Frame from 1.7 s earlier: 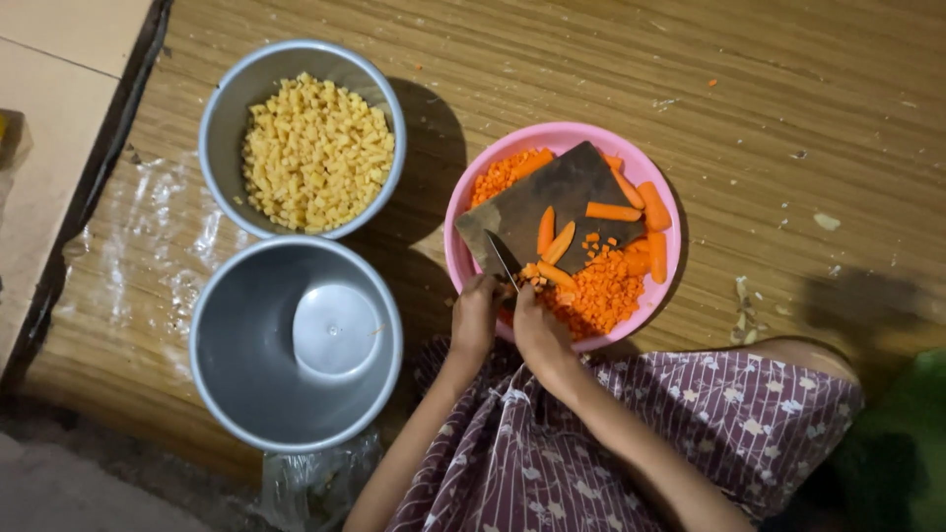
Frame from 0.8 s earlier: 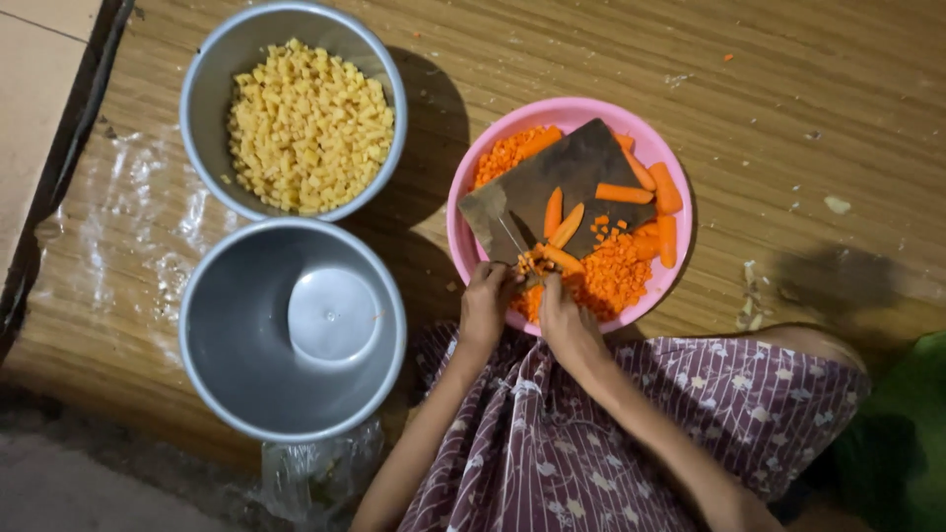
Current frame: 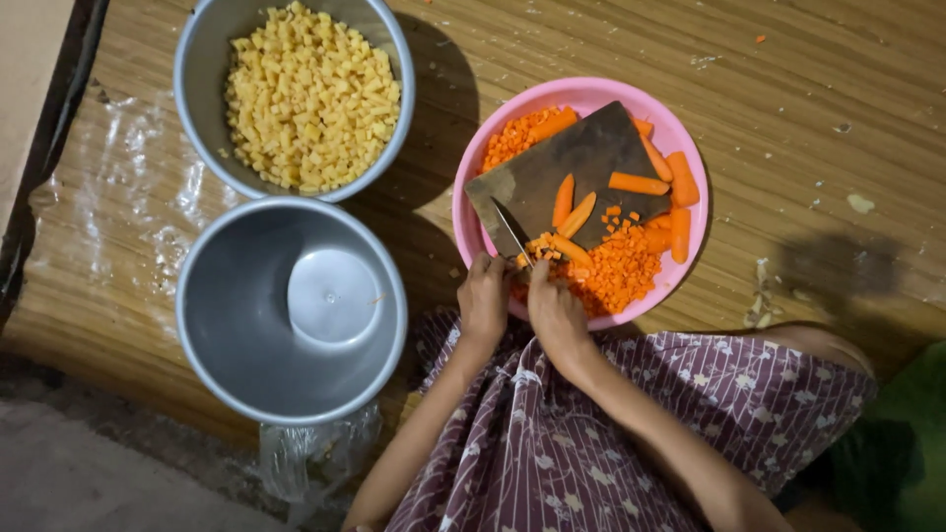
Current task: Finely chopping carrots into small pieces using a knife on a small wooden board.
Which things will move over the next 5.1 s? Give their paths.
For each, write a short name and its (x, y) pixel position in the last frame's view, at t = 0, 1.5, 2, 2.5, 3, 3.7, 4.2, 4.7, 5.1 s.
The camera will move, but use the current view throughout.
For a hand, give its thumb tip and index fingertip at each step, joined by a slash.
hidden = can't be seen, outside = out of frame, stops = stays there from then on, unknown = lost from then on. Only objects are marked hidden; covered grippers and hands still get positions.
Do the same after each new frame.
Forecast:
kitchen knife: (523, 248) (624, 280) (655, 301) (669, 305) (666, 306) (642, 300) (643, 289) (589, 296) (541, 263)
tapered carrot piece: (578, 216) (578, 216) (578, 216) (578, 216) (578, 228) (571, 233) (516, 225) (514, 244) (518, 248)
bunch of thin carrot strips: (519, 263) (540, 260) hidden hidden hidden hidden hidden hidden hidden
left hand: (514, 273)/(509, 273) (550, 279)/(535, 246) (560, 284)/(547, 274) (573, 285)/(587, 269) (572, 257)/(570, 238) (576, 245)/(567, 226) (539, 232)/(483, 206) (520, 261)/(491, 237) (526, 265)/(505, 231)
right hand: (539, 287)/(542, 271) (622, 322)/(631, 303) (650, 338)/(655, 333) (658, 343)/(657, 339) (655, 343)/(654, 338) (637, 339)/(645, 327) (638, 333)/(640, 327) (596, 335)/(599, 323) (551, 302)/(552, 280)

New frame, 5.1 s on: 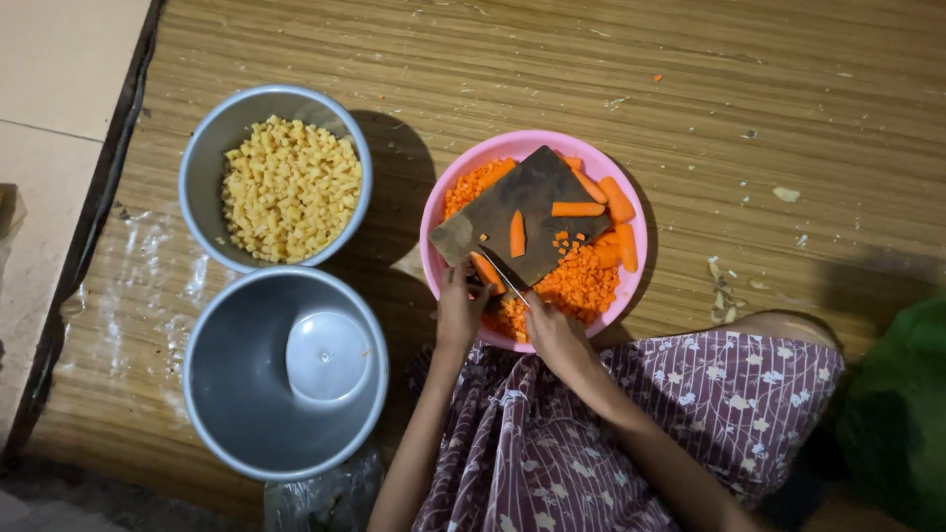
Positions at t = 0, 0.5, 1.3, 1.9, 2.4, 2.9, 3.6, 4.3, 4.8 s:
kitchen knife: (511, 284) (514, 280) (512, 274) (508, 275) (506, 269) stops
tapered carrot piece: (486, 272) (495, 276) (493, 275) (500, 278) (501, 278) (502, 276) (498, 278) (502, 280) (505, 281)
left hand: (495, 285)/(472, 259) (513, 304)/(475, 257) (496, 275)/(475, 256) (493, 280)/(488, 275) (490, 275)/(488, 269) (494, 278)/(494, 268) (489, 279)/(490, 272) (489, 276)/(490, 270) (500, 278)/(496, 271)

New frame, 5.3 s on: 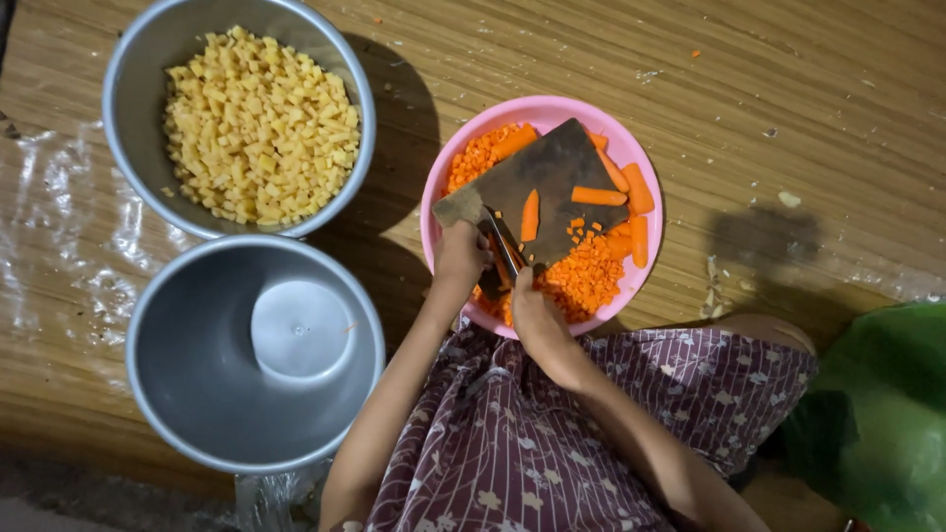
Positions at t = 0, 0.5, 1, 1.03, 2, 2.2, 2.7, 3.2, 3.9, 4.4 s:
kitchen knife: (510, 253) (505, 258) (595, 293) (599, 297) (555, 291) (539, 269) (539, 261) (518, 253) (523, 261) (514, 263)
tapered carrot piece: (501, 263) (509, 260) (527, 277) (529, 282) (521, 271) (517, 272) (516, 270) (514, 269) (512, 273) (514, 278)
left hand: (492, 256)/(490, 247) (491, 262)/(486, 252) (502, 260)/(518, 247) (511, 264)/(526, 256) (512, 290)/(507, 269) (511, 291)/(503, 270) (516, 288)/(506, 274) (513, 288)/(506, 280) (512, 288)/(502, 288) (518, 292)/(510, 288)
right hand: (519, 299)/(519, 287) (517, 297)/(519, 280) (590, 333)/(600, 317) (598, 337)/(607, 321) (566, 339)/(565, 313) (555, 321)/(550, 295) (551, 311)/(546, 282) (535, 298)/(532, 276) (539, 316)/(531, 293) (537, 313)/(529, 286)

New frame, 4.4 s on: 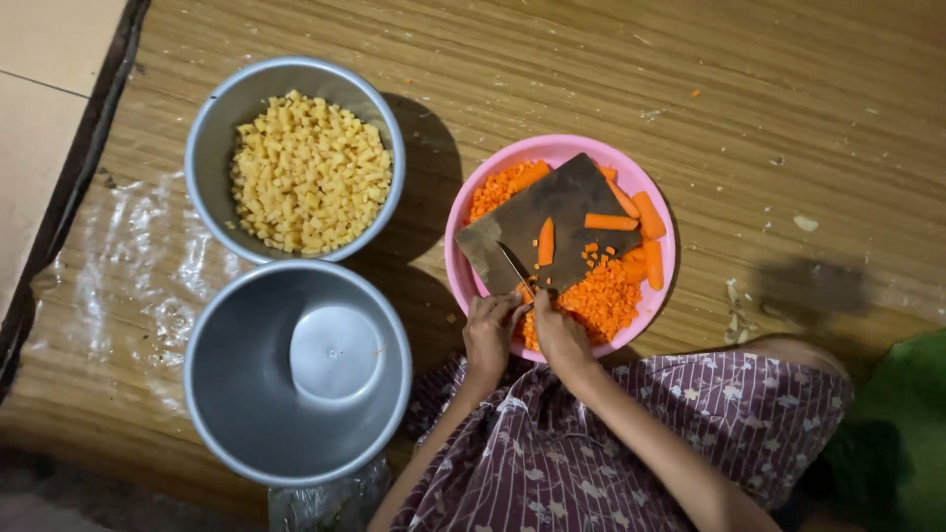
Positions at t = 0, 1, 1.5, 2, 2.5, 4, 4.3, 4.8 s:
right hand: (547, 323)/(539, 300) (550, 314)/(542, 304) (536, 310)/(530, 295) (551, 313)/(542, 290) (549, 325)/(545, 314) (536, 315)/(531, 306) (537, 295)/(542, 292) (547, 323)/(542, 302)

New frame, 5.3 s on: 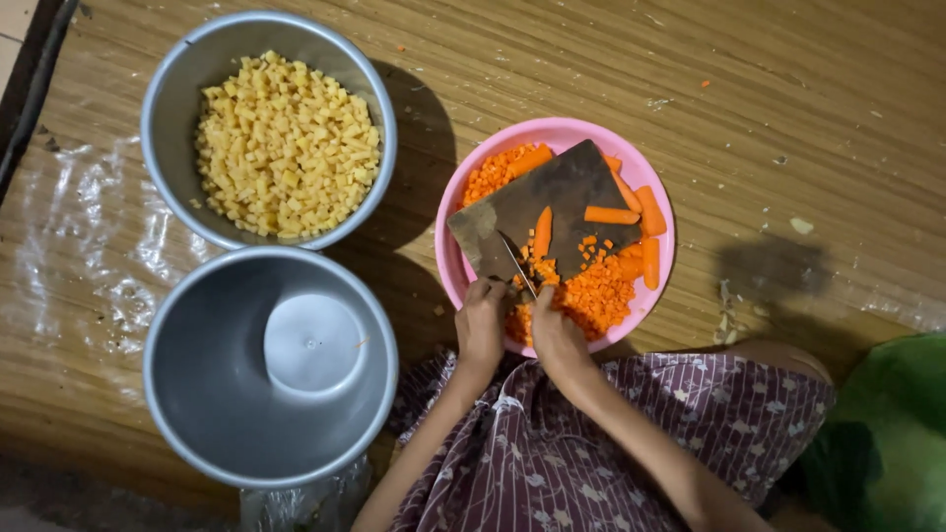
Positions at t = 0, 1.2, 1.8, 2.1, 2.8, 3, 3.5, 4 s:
kitchen knife: (525, 275) (514, 277) (667, 324) (612, 311) (566, 299) (561, 297) (574, 347) (674, 339)
left hand: (509, 296)/(514, 296) (504, 294)/(504, 295) (543, 286)/(542, 251) (550, 301)/(547, 276) (585, 368)/(610, 346) (588, 368)/(602, 345) (598, 388)/(614, 354) (559, 325)/(593, 314)
right hand: (532, 310)/(544, 300) (527, 317)/(530, 300) (643, 354)/(656, 342) (610, 348)/(613, 339) (582, 340)/(595, 317) (577, 343)/(594, 317) (600, 369)/(612, 345) (706, 364)/(728, 343)

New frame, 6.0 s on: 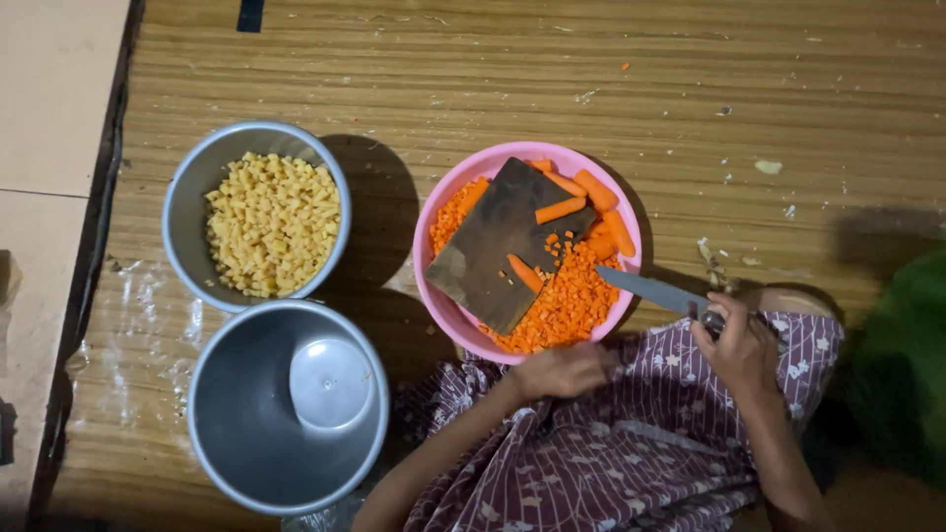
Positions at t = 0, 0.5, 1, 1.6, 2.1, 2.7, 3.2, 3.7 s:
kitchen knife: (668, 297) (666, 297) (665, 296) (663, 296) (661, 296) (652, 286) (535, 316) (505, 305)
small dark wooden cutting board: (507, 239) (507, 239) (507, 239) (507, 239) (507, 239) (507, 239) (503, 234) (491, 225)
pointed carrot piece: (525, 273) (532, 281) (476, 255) hidden hidden (494, 303) (491, 297) (491, 293)
left hand: (597, 374)/(620, 360) (538, 293)/(529, 268) (488, 266)/(475, 265) (564, 260)/(553, 253) (566, 251)/(555, 240) (491, 296)/(482, 292) (487, 294)/(474, 287) (484, 293)/(483, 288)
right hand: (704, 317)/(725, 295) (702, 316)/(720, 293) (699, 318)/(712, 294) (697, 320)/(711, 295) (693, 319)/(708, 297) (686, 312)/(693, 291) (558, 362)/(531, 325) (539, 344)/(509, 312)

